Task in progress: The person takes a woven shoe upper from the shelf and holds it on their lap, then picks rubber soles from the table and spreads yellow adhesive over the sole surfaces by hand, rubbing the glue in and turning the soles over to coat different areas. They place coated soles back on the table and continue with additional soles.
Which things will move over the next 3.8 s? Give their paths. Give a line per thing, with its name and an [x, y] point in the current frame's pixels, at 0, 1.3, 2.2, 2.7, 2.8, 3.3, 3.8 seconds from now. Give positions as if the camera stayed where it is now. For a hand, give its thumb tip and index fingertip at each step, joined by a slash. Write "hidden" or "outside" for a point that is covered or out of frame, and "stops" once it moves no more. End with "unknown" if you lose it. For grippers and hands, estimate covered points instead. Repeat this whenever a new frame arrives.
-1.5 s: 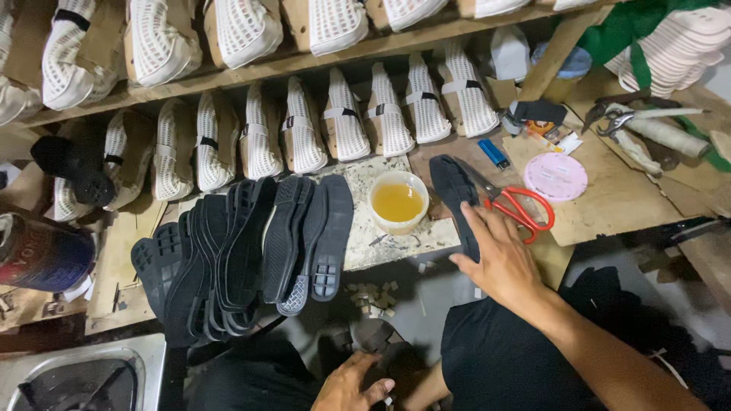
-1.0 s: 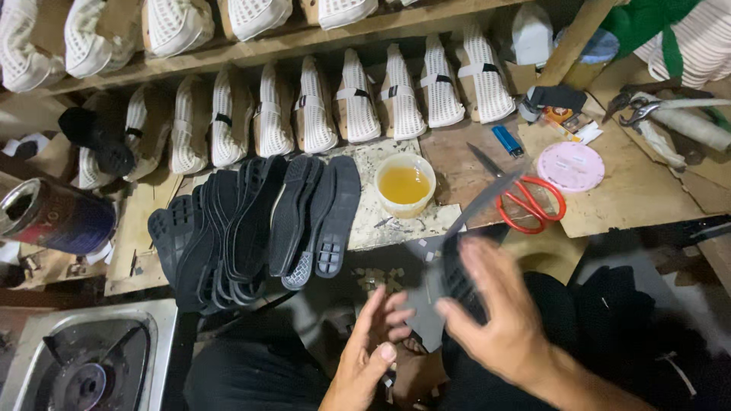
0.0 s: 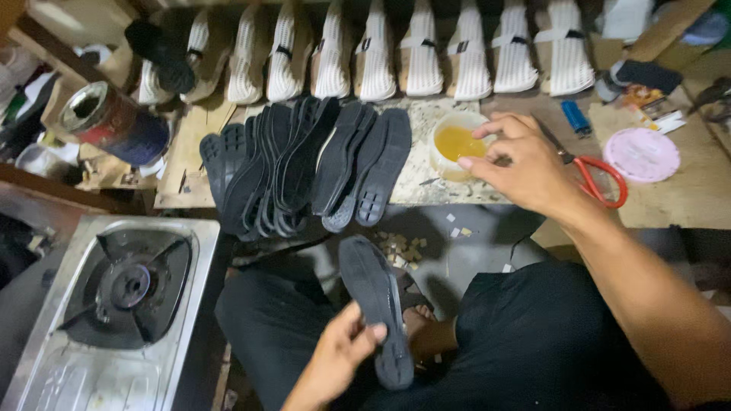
black rubber sole: [378, 308] [370, 263] [380, 308] [391, 305] [395, 309] [403, 317] [401, 287]
left hand: [383, 335]/[387, 305] [405, 315]/[398, 274] [379, 315]/[375, 275] [381, 304]/[386, 259] [386, 303]/[392, 258] [397, 327]/[404, 279] [397, 329]/[399, 274]
right hand: [468, 170]/[490, 173] [438, 296]/[447, 241] [445, 185]/[459, 152] [425, 291]/[404, 271] [419, 300]/[393, 293] [441, 274]/[412, 252] [429, 310]/[420, 279]

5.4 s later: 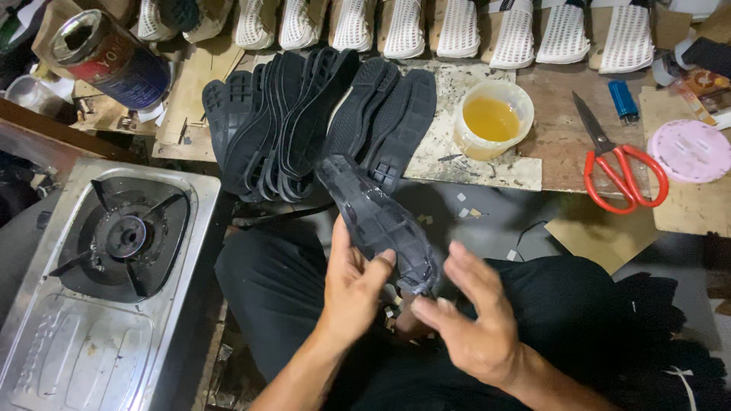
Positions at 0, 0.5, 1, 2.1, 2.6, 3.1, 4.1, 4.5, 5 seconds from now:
black rubber sole: [378, 224] [379, 318] [364, 310] [381, 290] [389, 291] [391, 306] [224, 84] outside outside
left hand: [393, 254]/[374, 200] [335, 280]/[400, 270] [304, 289]/[371, 255] [314, 255]/[388, 228] [333, 252]/[396, 230] [336, 263]/[410, 248] [149, 81]/[190, 28] outside outside
right hand: [439, 300]/[424, 293] [435, 280]/[416, 218] [470, 161]/[488, 127] [401, 324]/[388, 289] [379, 370]/[367, 332] [422, 301]/[424, 274] [428, 298]/[435, 270] [424, 274]/[432, 259] [411, 269]/[420, 256]

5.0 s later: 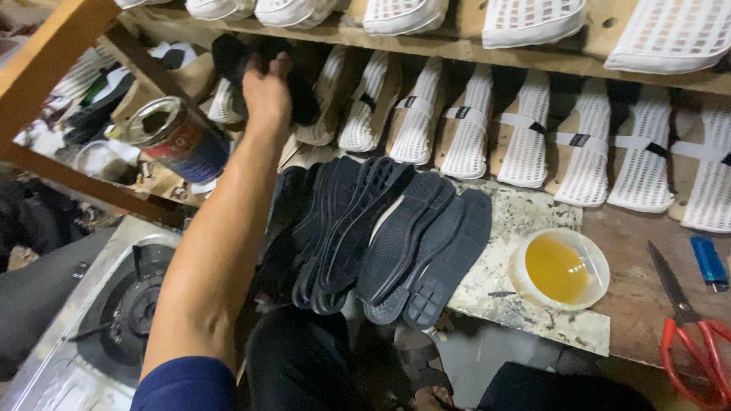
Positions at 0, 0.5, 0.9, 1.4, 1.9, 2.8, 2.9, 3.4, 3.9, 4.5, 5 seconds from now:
black rubber sole: [292, 80] [301, 131] stops
black rubber sole: [396, 236] [396, 236] [413, 219] [417, 275] [419, 243] outside outside outside outside outside outside
left hand: [288, 12]/[268, 4] [390, 267]/[384, 220] [407, 263]/[397, 230] [379, 269]/[385, 237] [399, 262]/[386, 225] outside outside outside/[443, 401] outside/[441, 410] outside outside/[428, 402]
right hand: [439, 392]/[449, 373] [435, 400]/[445, 377] outside/[459, 385] outside/[465, 403] outside/[462, 408] [517, 302]/[544, 264] [533, 300]/[558, 268] outside outside outside outside

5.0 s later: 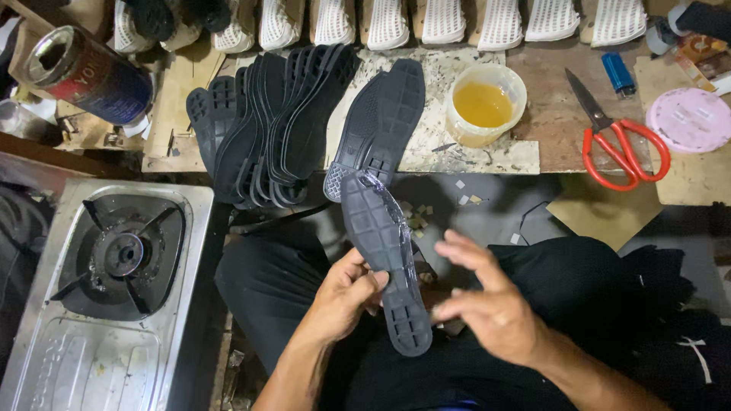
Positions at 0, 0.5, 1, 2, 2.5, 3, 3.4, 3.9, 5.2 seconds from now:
black rubber sole: [386, 260] [388, 254] [367, 219] [409, 287] [386, 277] [394, 287] [403, 301] [406, 286] [390, 289]
left hand: [388, 285]/[397, 252] [393, 281]/[395, 233] [396, 252]/[384, 210] [410, 302]/[417, 261] [385, 291]/[385, 249] [386, 283]/[389, 244] [395, 294]/[406, 249] [403, 291]/[408, 256] [392, 315]/[390, 266]
right hand: [452, 303]/[436, 311] [446, 300]/[427, 297] [457, 289]/[433, 269] [444, 220]/[442, 186] [469, 136]/[490, 98] [473, 171]/[480, 170] [447, 256]/[416, 239] [450, 277]/[418, 274] [475, 146]/[494, 123]

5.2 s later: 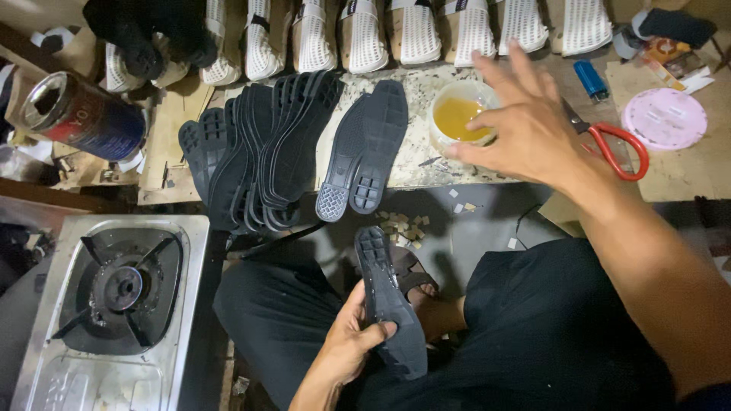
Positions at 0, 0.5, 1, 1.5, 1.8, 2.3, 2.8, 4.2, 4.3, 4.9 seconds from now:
black rubber sole: [388, 303] [402, 297] [394, 292] [381, 280] [368, 268] [368, 264] [340, 257] [366, 329] [370, 324] [375, 322]
left hand: [392, 329]/[387, 279] [402, 321]/[409, 271] [397, 317]/[403, 275] [389, 303]/[387, 257] [382, 286]/[373, 244] [384, 280]/[375, 237] [366, 278]/[351, 239] [307, 303]/[369, 264] [308, 303]/[374, 261] [319, 288]/[387, 248]
right hand: [459, 157]/[476, 134] [440, 301]/[406, 293] [448, 298]/[421, 302] [437, 293]/[409, 284] [430, 309]/[400, 311] [435, 300]/[397, 304] [441, 297]/[423, 289] [461, 156]/[482, 159] [456, 215]/[455, 212] [404, 310]/[388, 280]

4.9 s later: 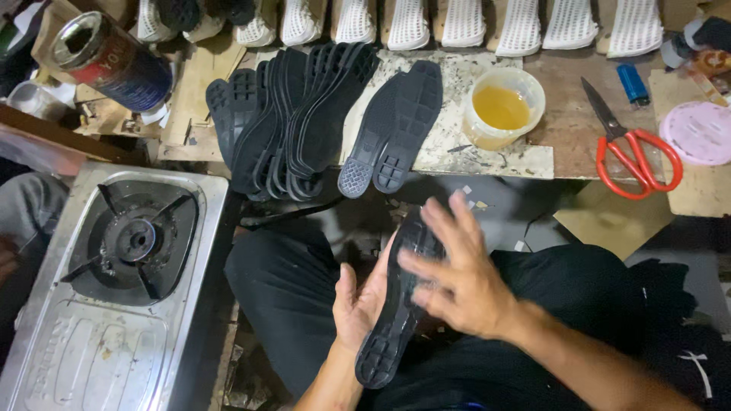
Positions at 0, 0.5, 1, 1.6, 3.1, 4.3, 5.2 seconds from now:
black rubber sole: [396, 299] [379, 270] [356, 244] [388, 123] outside stops
black rubber sole: [410, 124] [410, 124] [410, 124] [410, 124] [410, 112] [379, 293] [405, 304]
left hand: [340, 261]/[408, 231] [316, 237]/[379, 203] [305, 241]/[321, 189] [379, 224]/[395, 215] [419, 268]/[417, 244] [367, 278]/[380, 270] [398, 276]/[414, 265]
right hand: [419, 294]/[407, 263] [398, 334]/[386, 307] [389, 334]/[390, 274] [460, 180]/[468, 97] [379, 185]/[359, 138] [503, 139]/[523, 140] [455, 273]/[425, 260]

